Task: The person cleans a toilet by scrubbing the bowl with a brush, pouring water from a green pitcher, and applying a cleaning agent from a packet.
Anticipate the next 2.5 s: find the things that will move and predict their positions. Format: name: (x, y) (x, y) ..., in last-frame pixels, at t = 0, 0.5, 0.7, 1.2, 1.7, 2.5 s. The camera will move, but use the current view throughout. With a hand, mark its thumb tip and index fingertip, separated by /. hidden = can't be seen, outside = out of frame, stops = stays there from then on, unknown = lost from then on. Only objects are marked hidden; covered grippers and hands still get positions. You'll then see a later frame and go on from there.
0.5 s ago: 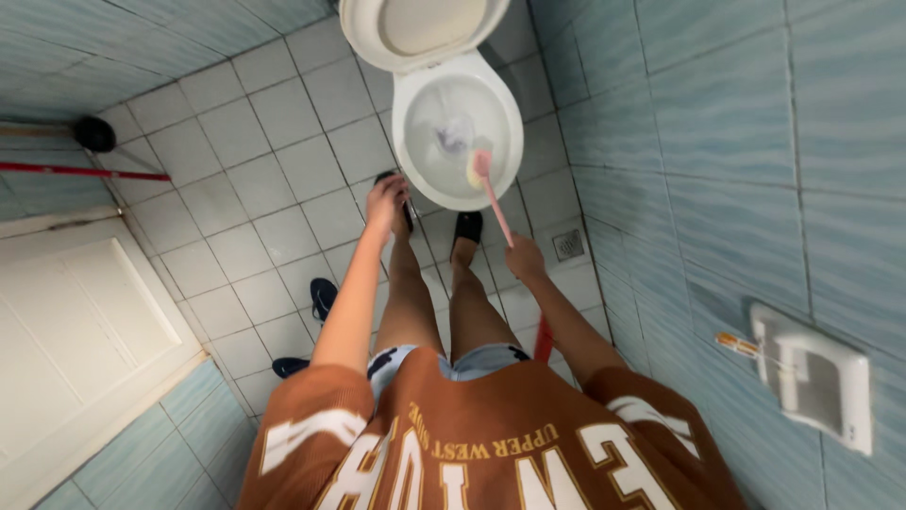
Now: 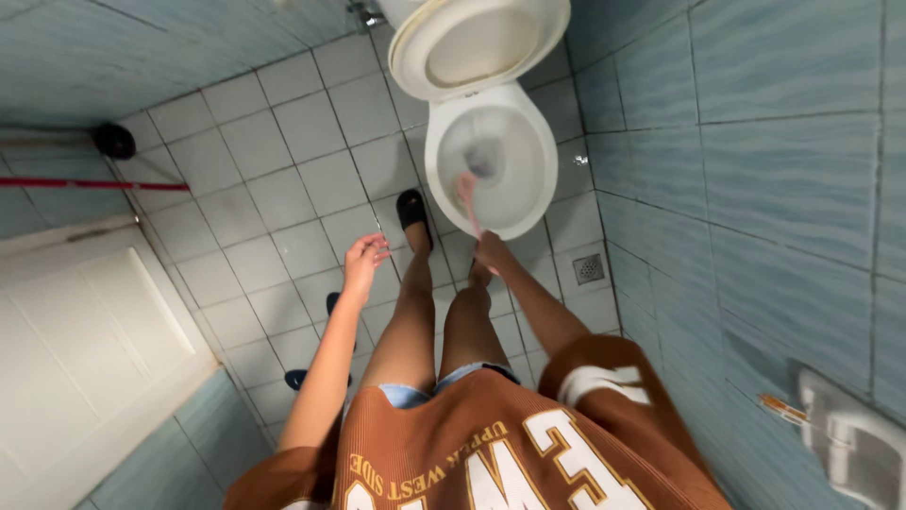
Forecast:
pink toilet brush: (471, 215) (450, 198) (449, 209) (441, 188) (447, 163) (460, 202)
left hand: (374, 248)/(381, 240) (374, 223)/(381, 218) (375, 226)/(382, 221) (364, 236)/(370, 231) (354, 225)/(360, 222) outside
right hand: (476, 254)/(480, 246) (449, 233)/(460, 227) (447, 237)/(458, 232) (431, 215)/(436, 220) (430, 188)/(429, 194) (456, 234)/(468, 236)

